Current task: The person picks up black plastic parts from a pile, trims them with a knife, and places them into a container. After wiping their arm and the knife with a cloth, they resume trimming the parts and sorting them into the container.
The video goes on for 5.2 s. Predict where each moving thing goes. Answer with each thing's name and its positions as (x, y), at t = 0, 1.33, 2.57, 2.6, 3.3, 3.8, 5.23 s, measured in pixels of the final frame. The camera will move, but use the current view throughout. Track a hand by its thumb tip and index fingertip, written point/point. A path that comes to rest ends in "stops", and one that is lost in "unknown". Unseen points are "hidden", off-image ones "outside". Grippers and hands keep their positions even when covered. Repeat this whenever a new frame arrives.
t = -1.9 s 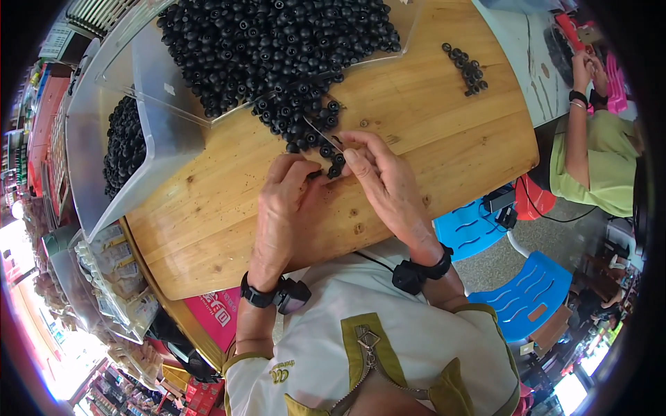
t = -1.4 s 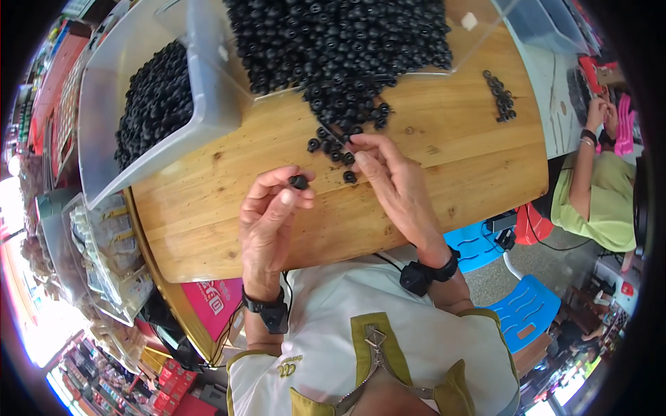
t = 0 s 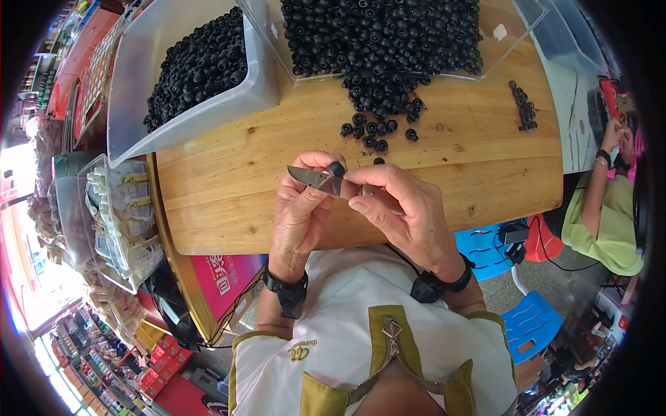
small knife with a white handle: (339, 187) (408, 141) (342, 178) (342, 179) (381, 146) (398, 141) (356, 177)
round black plastic part: (379, 162) (379, 162) (336, 166) (336, 167) (312, 223) hidden hidden
round black plastic part: (381, 146) (381, 146) (381, 146) (381, 146) (381, 146) (381, 146) (355, 164)
left hand: (321, 187)/(326, 159) (308, 142)/(306, 124) (330, 185)/(326, 158) (331, 186)/(326, 159) (313, 234)/(301, 207) (164, 111)/(141, 99) (346, 187)/(340, 158)
right hand: (356, 201)/(356, 179) (417, 152)/(415, 141) (360, 198)/(354, 161) (360, 197)/(355, 162) (397, 160)/(394, 148) (412, 158)/(408, 148) (371, 193)/(365, 158)

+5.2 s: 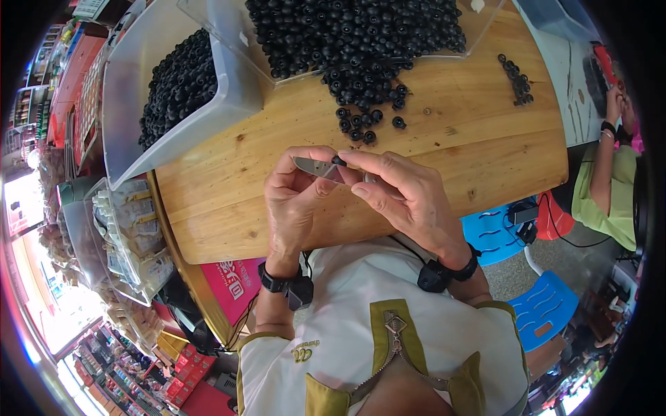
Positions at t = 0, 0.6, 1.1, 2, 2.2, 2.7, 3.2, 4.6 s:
small knife with a white handle: (341, 174) (337, 183) (397, 125) (394, 136) (368, 146) (318, 186) (314, 195) (318, 190)
round black plastic part: (338, 160) (324, 171) (149, 144) hidden hidden hidden hidden hidden
round black plastic part: (356, 135) (356, 135) (356, 135) (355, 134) (342, 142) (309, 157) (299, 165) (300, 177)
left hand: (334, 185)/(325, 156) (323, 189)/(310, 163) (161, 152)/(141, 147) (347, 147)/(348, 131) (338, 158)/(331, 137) (301, 168)/(296, 152) (299, 177)/(290, 157) (289, 193)/(295, 164)
right hand: (359, 188)/(349, 153) (350, 194)/(355, 179) (410, 138)/(409, 135) (403, 147)/(400, 141) (383, 159)/(380, 141) (331, 201)/(324, 146) (328, 206)/(317, 163) (333, 202)/(329, 181)

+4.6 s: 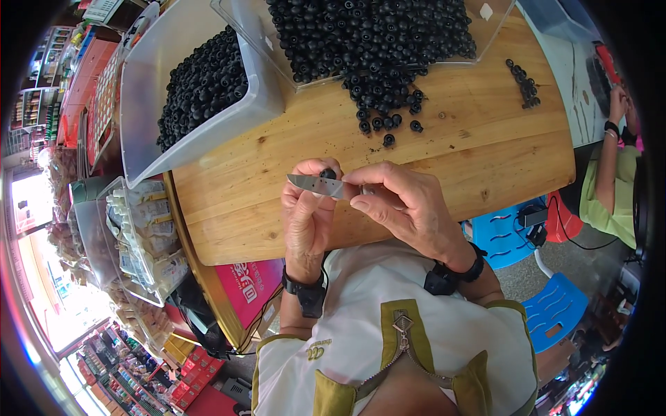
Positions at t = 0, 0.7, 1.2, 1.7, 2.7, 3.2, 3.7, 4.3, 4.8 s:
small knife with a white handle: (342, 189) (392, 138) (413, 125) (411, 141) (356, 178) (405, 134) (412, 127) (411, 136) (370, 168)
round black plastic part: (328, 175) (141, 126) hidden hidden hidden hidden hidden hidden hidden
round black plastic part: (388, 140) (388, 140) (388, 140) (387, 142) (349, 163) (286, 178) hidden hidden hidden
round black plastic part: (364, 127) (364, 127) (364, 127) (364, 127) (364, 127) (364, 127) (364, 127) (359, 125) (359, 152)
left hand: (314, 192)/(319, 165) (157, 142)/(138, 131) (349, 155)/(346, 140) (383, 151)/(376, 135) (345, 185)/(336, 157) (280, 184)/(268, 166) (279, 145)/(271, 129) (361, 132)/(345, 129) (352, 166)/(349, 144)
right hand: (357, 201)/(353, 180) (404, 151)/(401, 140) (423, 140)/(417, 130) (422, 154)/(416, 138) (371, 188)/(374, 173) (412, 145)/(412, 136) (421, 140)/(419, 132) (420, 148)/(417, 139) (379, 178)/(373, 142)

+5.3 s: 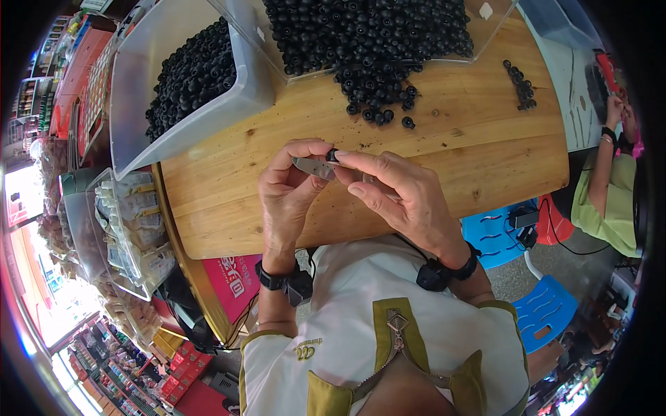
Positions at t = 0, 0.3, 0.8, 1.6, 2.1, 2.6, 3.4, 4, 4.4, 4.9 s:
small knife with a white handle: (335, 173) (342, 178) (373, 140) (399, 126) (409, 130) (391, 139) (346, 166) (355, 167) (349, 177) (408, 124)
round black plastic part: (332, 156) (331, 163) (317, 187) hidden hidden hidden hidden hidden hidden hidden
round black plastic part: (353, 109) (353, 109) (353, 109) (353, 109) (353, 112) (355, 138) (341, 150) (340, 157) (339, 163) (250, 181)
left hand: (329, 174)/(322, 146) (329, 183)/(317, 155) (319, 200)/(305, 177) (277, 133)/(266, 120) (356, 120)/(346, 108) (350, 151)/(346, 128) (335, 167)/(326, 141) (334, 175)/(327, 149) (332, 183)/(323, 153) (250, 185)/(230, 171)
right hand: (356, 188)/(348, 152) (356, 190)/(357, 171) (378, 162)/(377, 151) (409, 139)/(405, 131) (419, 142)/(413, 134) (401, 151)/(396, 140) (361, 184)/(356, 145) (368, 183)/(366, 165) (363, 191)/(361, 172) (416, 139)/(411, 126)

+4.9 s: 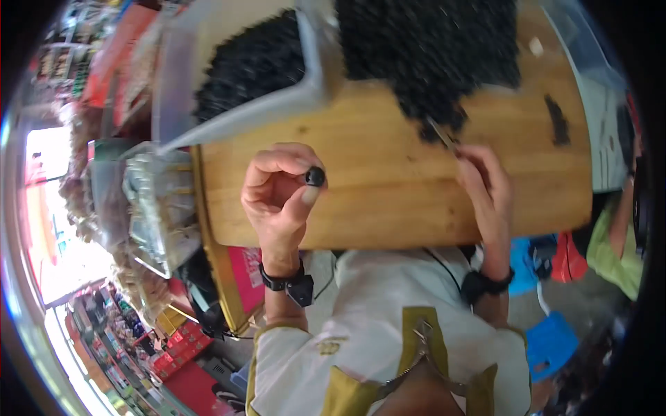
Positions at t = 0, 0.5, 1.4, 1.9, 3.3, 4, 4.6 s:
small knife with a white handle: (452, 147) (443, 143) (440, 158) (403, 181) (438, 151) (499, 85) (488, 77)
round black plastic part: hidden hidden (426, 144) (405, 164) (277, 150) hidden hidden
left hand: (309, 181)/(293, 165) (330, 150)/(325, 131) (414, 159)/(409, 146) (384, 179)/(384, 156) (258, 159)/(255, 146) (401, 82)/(366, 38) (400, 78)/(359, 38)
right hand: (457, 162)/(454, 149) (454, 158)/(449, 148) (448, 171)/(445, 156) (414, 198)/(412, 158) (451, 166)/(446, 155) (490, 92)/(505, 75) (481, 87)/(498, 66)

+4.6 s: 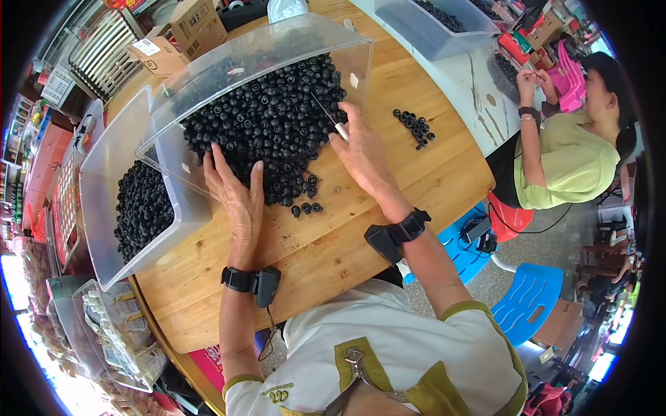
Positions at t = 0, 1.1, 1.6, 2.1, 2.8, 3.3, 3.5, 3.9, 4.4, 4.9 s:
small knife with a white handle: (336, 123) (321, 150) (327, 161) (383, 170) (371, 156) (372, 150) (366, 155) (360, 153) (444, 143) (428, 138)
round black plastic part: hidden hidden hidden hidden (372, 169) (366, 169) (359, 179) (355, 179) (433, 153) (424, 147)
heap of black plastic parts: (267, 125) (273, 130) (270, 132) (268, 138) stops
left hand: (258, 164)/(212, 145) (282, 197)/(256, 167) (278, 215)/(254, 182) (254, 236)/(225, 207) (292, 260)/(237, 219) stops
right hand: (333, 136)/(343, 107) (320, 163)/(324, 132) (335, 173)/(343, 143) (383, 188)/(388, 158) (374, 180)/(366, 148) (372, 166)/(373, 153) (361, 173)/(365, 160) (356, 172)/(367, 165) (431, 154)/(437, 153) (421, 150)/(426, 143)

